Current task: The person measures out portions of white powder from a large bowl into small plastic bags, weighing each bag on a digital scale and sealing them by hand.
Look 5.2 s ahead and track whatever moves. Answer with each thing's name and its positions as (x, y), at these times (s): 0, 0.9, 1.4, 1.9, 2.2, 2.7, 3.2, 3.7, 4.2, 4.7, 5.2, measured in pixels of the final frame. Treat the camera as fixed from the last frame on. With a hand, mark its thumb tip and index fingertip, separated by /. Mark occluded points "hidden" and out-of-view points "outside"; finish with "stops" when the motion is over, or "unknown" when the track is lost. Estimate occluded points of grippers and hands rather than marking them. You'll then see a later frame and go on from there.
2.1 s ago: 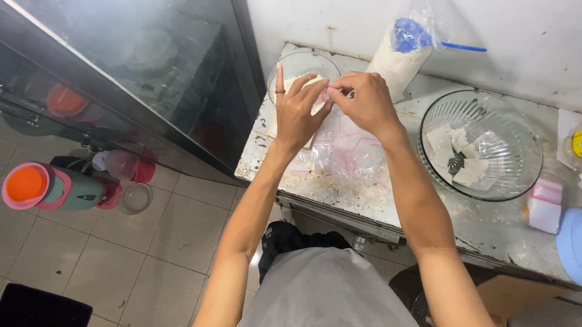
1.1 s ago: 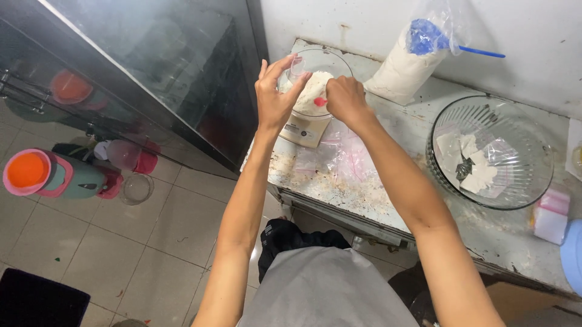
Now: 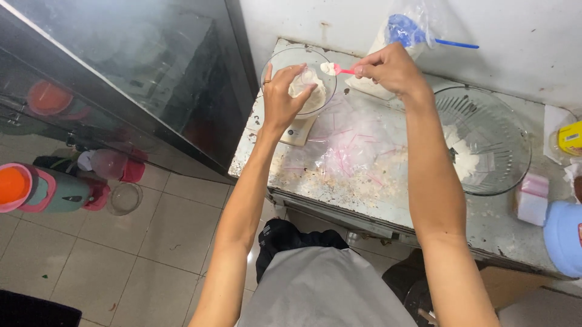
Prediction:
small pink plastic spoon: (344, 71) (312, 72) (304, 96) (289, 100) (300, 90) (326, 67) (301, 71) (320, 89) (329, 84) stops
small clear zip bag: (306, 80) (303, 82) (278, 64) (272, 64) (272, 64) (305, 73) (295, 78) (287, 69) (315, 68) (345, 83) (387, 103)
left hand: (315, 84)/(307, 69) (314, 81)/(304, 65) (287, 66)/(279, 54) (283, 67)/(274, 53) (284, 69)/(275, 55) (312, 77)/(302, 64) (306, 78)/(297, 63) (301, 71)/(289, 54) (324, 77)/(312, 54) (357, 85)/(349, 63) (381, 91)/(382, 86)
right hand: (354, 70)/(352, 71) (333, 67)/(335, 79) (325, 94)/(327, 94) (307, 98)/(304, 108) (309, 90)/(307, 88) (338, 64)/(335, 66) (322, 63)/(323, 76) (333, 81)/(331, 86) (321, 77)/(327, 66) (357, 81)/(354, 78) (405, 89)/(402, 95)

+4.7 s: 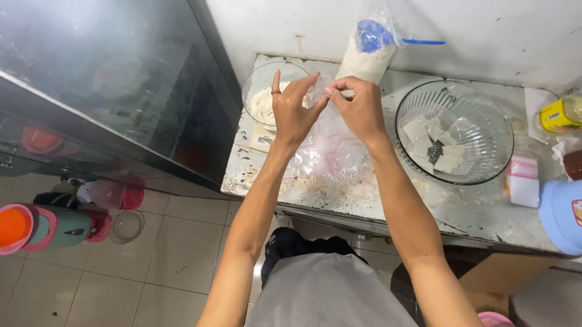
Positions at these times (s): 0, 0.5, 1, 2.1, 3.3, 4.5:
small clear zip bag: (318, 93) (360, 108) (378, 123) (350, 107) (369, 103) (365, 96)
left hand: (331, 93)/(320, 74) (353, 97)/(353, 92) (372, 116)/(372, 115) (350, 99)/(350, 95) (378, 108)/(383, 108) (359, 101)/(374, 106)
right hand: (330, 89)/(327, 87) (375, 92)/(374, 98) (387, 117)/(386, 120) (357, 97)/(358, 99) (383, 90)/(381, 90) (355, 108)/(361, 109)

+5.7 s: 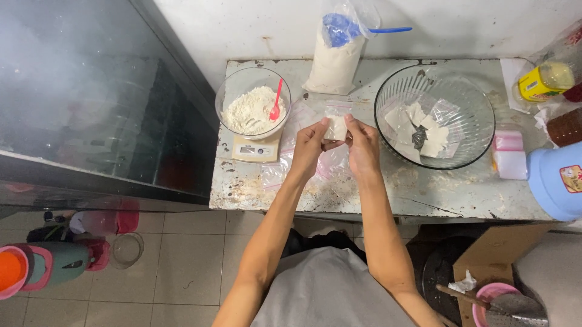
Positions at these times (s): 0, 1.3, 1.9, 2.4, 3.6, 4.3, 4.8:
small clear zip bag: (337, 122) (350, 120) (379, 120) (398, 123) stops
small clear zip bag: hidden hidden hidden hidden (321, 159) (318, 125) (327, 122)
left hand: (325, 123)/(335, 125) (340, 120)/(348, 121) (365, 122)/(371, 125) (336, 124)/(343, 125) (317, 164)/(314, 159) (322, 112)/(315, 109) (325, 111)/(323, 109)
right hand: (348, 119)/(342, 128) (359, 120)/(357, 119) (388, 110)/(388, 110) (407, 122)/(400, 126) (327, 160)/(327, 152) (323, 136)/(326, 127) (325, 116)/(326, 114)

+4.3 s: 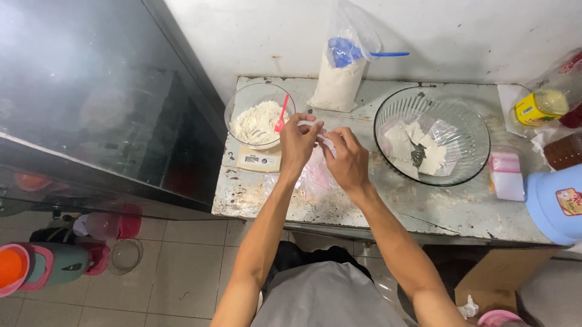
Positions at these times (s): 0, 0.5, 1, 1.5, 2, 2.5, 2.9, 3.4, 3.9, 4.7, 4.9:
small pink plastic spoon: (283, 113) (283, 113) (283, 113) (283, 113) (283, 113) (283, 113) (283, 113) (283, 113) (275, 123) (256, 133) (254, 129)
small clear zip bag: (318, 136) (326, 133) (319, 133) (317, 129) (297, 119) (282, 126) (278, 128) (258, 113) (219, 110) (217, 114) (216, 117)
left hand: (322, 124)/(316, 121) (325, 123)/(323, 121) (314, 123)/(317, 122) (310, 128)/(308, 132) (305, 129)/(291, 107) (293, 131)/(282, 111) (284, 130)/(278, 114) (264, 120)/(255, 108) (229, 111)/(217, 96) (228, 117)/(216, 103) (226, 119)/(214, 105)
right hand: (323, 146)/(325, 138) (324, 127)/(325, 126) (326, 128)/(322, 126) (321, 118)/(320, 118) (302, 119)/(307, 116) (289, 126)/(282, 123) (278, 124)/(280, 121) (263, 109)/(260, 113) (284, 108)/(283, 112) (266, 131)/(266, 134) (262, 128)/(258, 129)

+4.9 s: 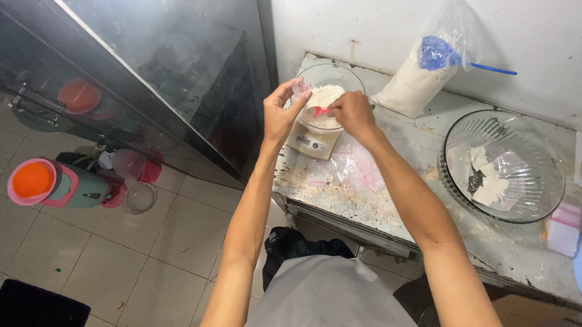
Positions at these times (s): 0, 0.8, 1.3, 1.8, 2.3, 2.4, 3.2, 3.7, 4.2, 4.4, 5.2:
small pink plastic spoon: (324, 111) (353, 88) (354, 73) (322, 108) (336, 100) (346, 96) (350, 87) (359, 78) (345, 116) (354, 115) (354, 115)
small clear zip bag: (301, 89) (336, 93) (318, 89) (299, 84) (302, 88) (308, 86) (334, 94) (322, 92) (328, 93) (333, 92) (354, 95)
left hand: (312, 94)/(303, 76) (345, 100)/(336, 82) (332, 93)/(321, 74) (314, 88)/(302, 69) (316, 91)/(304, 73) (322, 92)/(311, 74) (344, 100)/(336, 80) (336, 96)/(326, 78) (340, 97)/(330, 77) (343, 98)/(332, 78) (351, 107)/(351, 92)
right hand: (331, 112)/(327, 112) (361, 84)/(356, 87) (360, 73)/(362, 74) (331, 114)/(329, 114) (345, 98)/(340, 97) (354, 95)/(350, 96) (362, 84)/(354, 83) (368, 79)/(367, 84) (353, 112)/(354, 113) (351, 90)/(354, 89) (367, 86)/(365, 87)

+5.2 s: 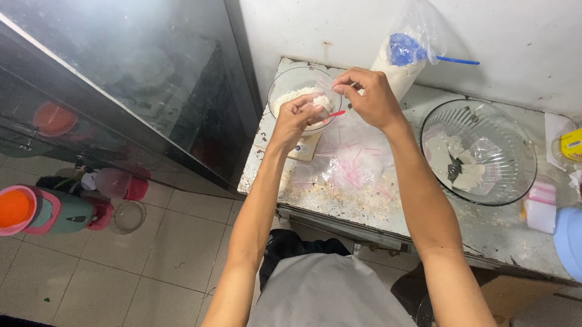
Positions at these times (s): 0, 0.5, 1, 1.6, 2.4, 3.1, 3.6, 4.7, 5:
small clear zip bag: (325, 94) (334, 101) (368, 101) (385, 120) (391, 126) (387, 129) (379, 133) (389, 135) (394, 136)
left hand: (323, 107)/(323, 92) (339, 103)/(340, 98) (359, 106)/(366, 106) (374, 119)/(384, 122) (373, 117)/(389, 125) (378, 125)/(386, 128) (372, 121)/(374, 123) (379, 119)/(386, 123) (379, 118)/(393, 123)
right hand: (336, 85)/(334, 86) (349, 88)/(347, 88) (367, 109)/(381, 95) (403, 122)/(398, 113) (398, 121)/(415, 114) (404, 121)/(398, 122) (393, 118)/(390, 119) (408, 120)/(404, 120) (423, 120)/(417, 117)

